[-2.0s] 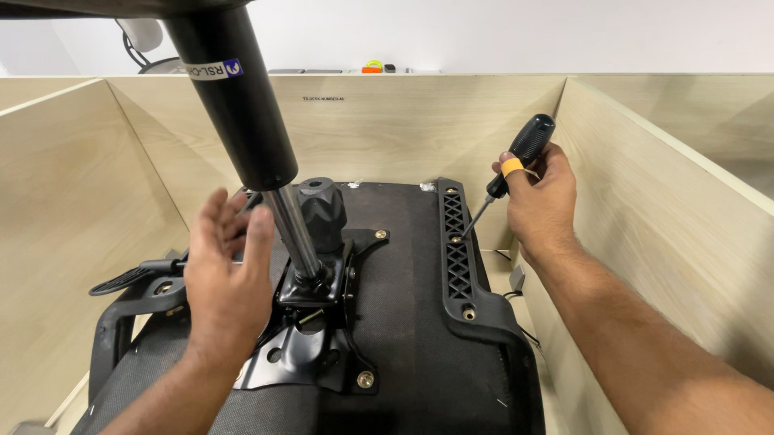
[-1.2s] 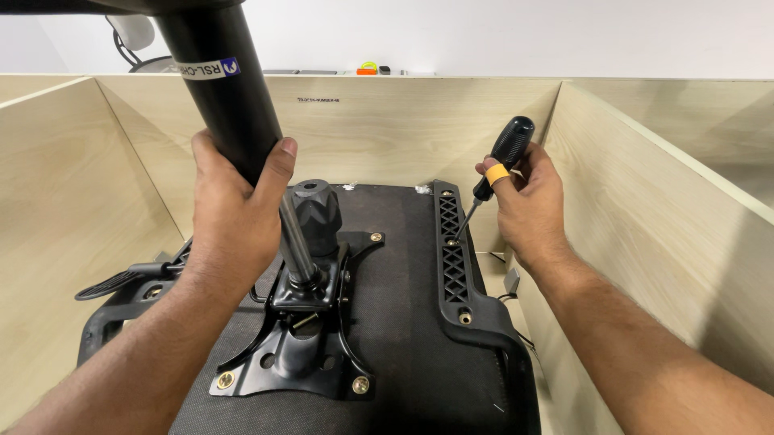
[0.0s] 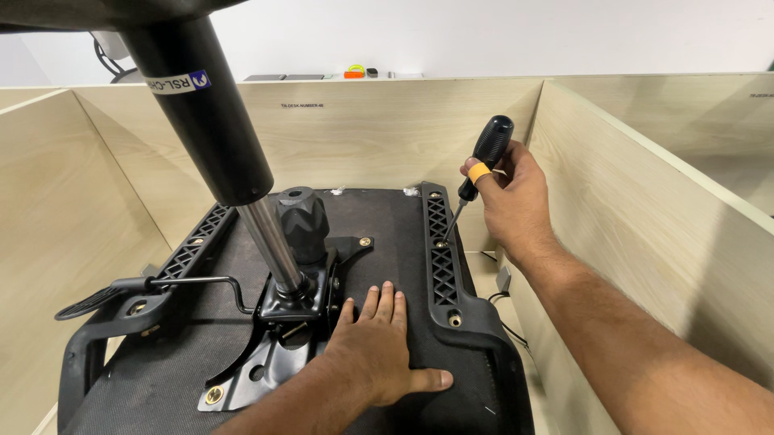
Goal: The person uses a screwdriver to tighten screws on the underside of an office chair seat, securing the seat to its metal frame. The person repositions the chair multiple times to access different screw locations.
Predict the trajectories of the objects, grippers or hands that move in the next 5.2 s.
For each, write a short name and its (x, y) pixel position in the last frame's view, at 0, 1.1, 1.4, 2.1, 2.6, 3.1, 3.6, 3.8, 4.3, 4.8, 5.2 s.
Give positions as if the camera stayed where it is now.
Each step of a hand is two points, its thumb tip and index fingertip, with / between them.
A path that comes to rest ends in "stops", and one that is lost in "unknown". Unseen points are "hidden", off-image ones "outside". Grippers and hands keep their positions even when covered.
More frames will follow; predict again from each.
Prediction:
black-handled screwdriver: (474, 178) (470, 180) (465, 182) (466, 180) (459, 177) (461, 177) (461, 172) (459, 178) (459, 180) (458, 180) (455, 173)
left hand: (452, 380)/(397, 296) (452, 395)/(405, 310) (474, 366)/(405, 280) (472, 350)/(417, 278) (472, 351)/(419, 277) (453, 291)/(421, 270) (466, 192)/(459, 184) (465, 193)/(457, 188) (466, 196)/(456, 187) (469, 198)/(451, 196) (465, 198)/(452, 201)
right hand: (471, 162)/(486, 148) (469, 163)/(489, 136) (457, 168)/(478, 145) (454, 158)/(483, 112) (448, 157)/(470, 109) (451, 158)/(471, 111) (452, 157)/(475, 108) (452, 145)/(470, 117) (453, 145)/(470, 146) (447, 152)/(456, 144) (448, 132)/(448, 129)

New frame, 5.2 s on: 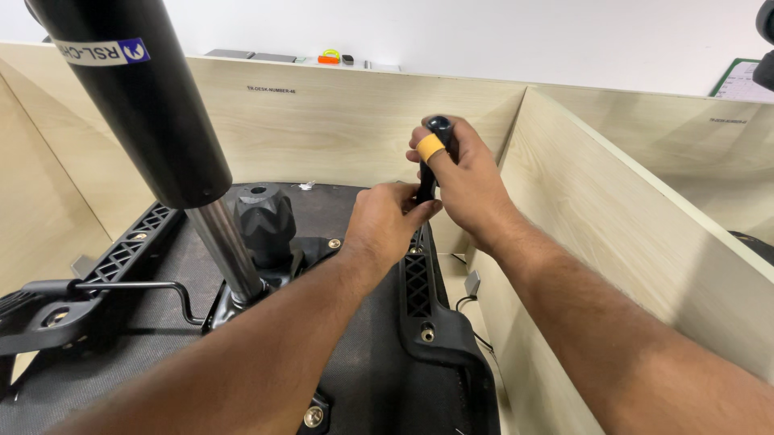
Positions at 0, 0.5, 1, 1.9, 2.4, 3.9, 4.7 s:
black-handled screwdriver: (428, 179) (428, 181) (423, 182) (486, 293) (473, 338) (480, 403) hidden
black office chair: (261, 312) (261, 312) (261, 312) (259, 322) (252, 332) (229, 348) (234, 344)
left hand: (437, 205)/(423, 207) (440, 209)/(423, 214) (438, 213)/(417, 208) (234, 172)/(87, 151) (216, 153)/(167, 150) (233, 165)/(194, 169) (203, 81)/(149, 70)
right hand: (423, 135)/(423, 131) (413, 129)/(420, 143) (405, 124)/(413, 133) (411, 245)/(446, 268) (415, 265)/(414, 299) (420, 278)/(412, 313) (414, 281)/(409, 309)

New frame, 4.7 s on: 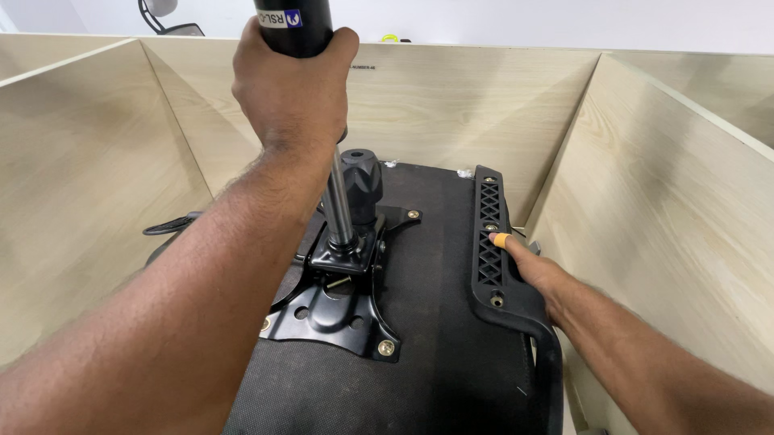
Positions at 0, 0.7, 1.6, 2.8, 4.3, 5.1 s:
black-handled screwdriver: hidden hidden hidden hidden outside (520, 361)
black office chair: (353, 268) (357, 277) (347, 292) (326, 300) (343, 280) (341, 279)
left hand: (347, 42)/(305, 36) (357, 44)/(329, 36) (362, 108)/(314, 90) (396, 113)/(389, 90) outside/(348, 379) outside/(338, 364)
right hand: (492, 241)/(485, 268) (513, 266)/(504, 288) (536, 282)/(522, 302) (489, 410)/outside (470, 408)/(440, 409) (538, 272)/(529, 280)

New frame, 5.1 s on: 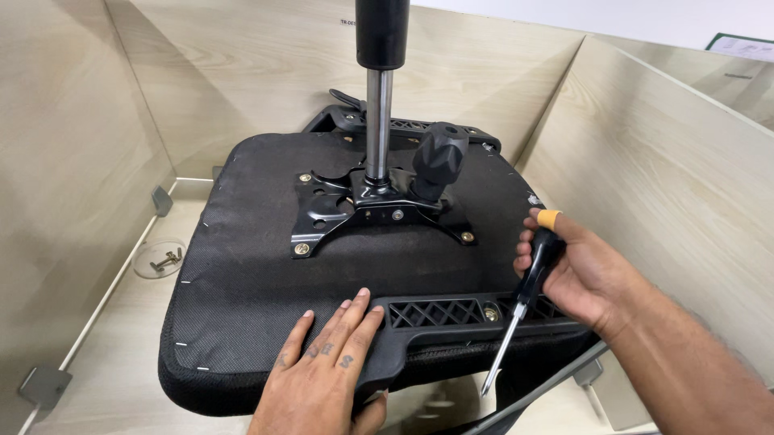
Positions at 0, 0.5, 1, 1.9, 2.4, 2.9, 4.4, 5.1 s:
black-handled screwdriver: (528, 288) (569, 222) (541, 234) (554, 234) (563, 227) (556, 226) (502, 167) (505, 189)
black office chair: (377, 224) (400, 227) (412, 234) (411, 218) (411, 218) (411, 218) (441, 189) (413, 211)
left hand: (377, 398)/(370, 309) (385, 389)/(353, 297) (406, 376)/(365, 295) (386, 379)/(360, 286) (473, 385)/(447, 274) (487, 290)/(455, 249) (472, 246)/(476, 217) (441, 279)/(440, 252)
right hand: (541, 211)/(532, 220) (619, 161)/(612, 173) (583, 131)/(569, 161) (584, 143)/(562, 169) (620, 120)/(567, 158) (605, 122)/(561, 157) (499, 98)/(489, 117) (519, 111)/(508, 130)

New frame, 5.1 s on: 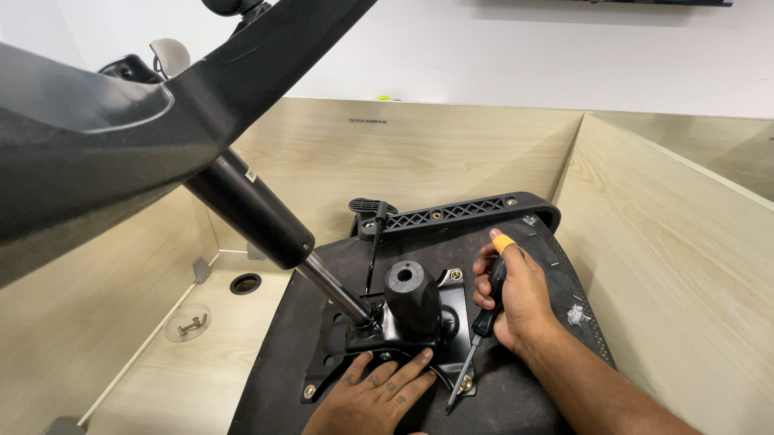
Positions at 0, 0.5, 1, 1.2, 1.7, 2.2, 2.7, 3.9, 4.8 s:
black-handled screwdriver: (485, 319) (485, 354) (489, 358) (491, 361) (475, 353) (479, 347) (472, 353) (493, 341) (507, 349)
black office chair: (387, 338) (385, 354) (388, 346) (391, 339) (383, 334) (383, 331) (378, 330) (367, 334) (367, 334)
left hand: (420, 412)/(424, 375) (388, 383)/(387, 364) (373, 320)/(337, 311) (360, 299)/(354, 304) (357, 287)/(351, 299) (367, 274)/(356, 285) (377, 268)/(362, 279) (389, 315)/(358, 296) outside/(436, 405)
right hand: (497, 235)/(489, 252) (413, 286)/(421, 280) (417, 308)/(419, 282) (425, 317)/(430, 284) (418, 299)/(419, 281) (431, 285)/(428, 277) (438, 283)/(435, 282) (493, 246)/(489, 261) (551, 252)/(532, 277)

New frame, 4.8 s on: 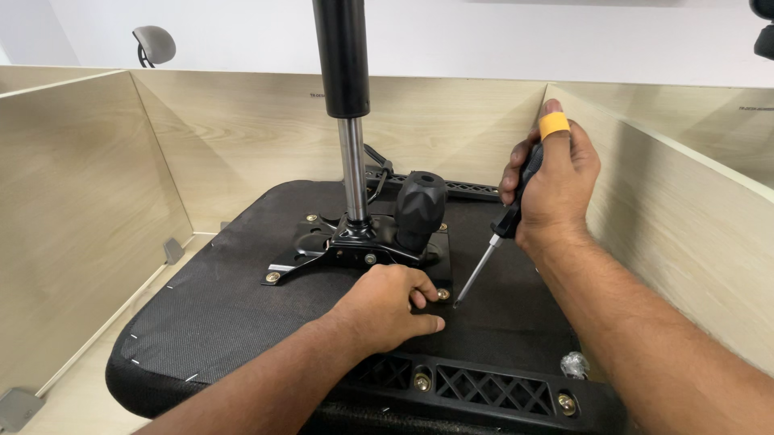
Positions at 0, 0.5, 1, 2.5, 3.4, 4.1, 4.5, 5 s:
black-handled screwdriver: (508, 221) (493, 234) (487, 245) (468, 264) (451, 268) (444, 268) (428, 271) (441, 285)
left hand: (438, 329)/(433, 303) (440, 354)/(414, 353) (410, 354)/(396, 350) (421, 385)/(419, 371) (427, 379)/(413, 366) (427, 381)/(414, 370) (431, 378)/(416, 361) (434, 380)/(412, 370)
right hand: (554, 103)/(534, 141) (530, 113)/(510, 149) (528, 120)/(505, 153) (495, 137)/(475, 167) (480, 152)/(452, 210) (485, 150)/(444, 211) (460, 159)/(420, 216) (453, 177)/(465, 234)

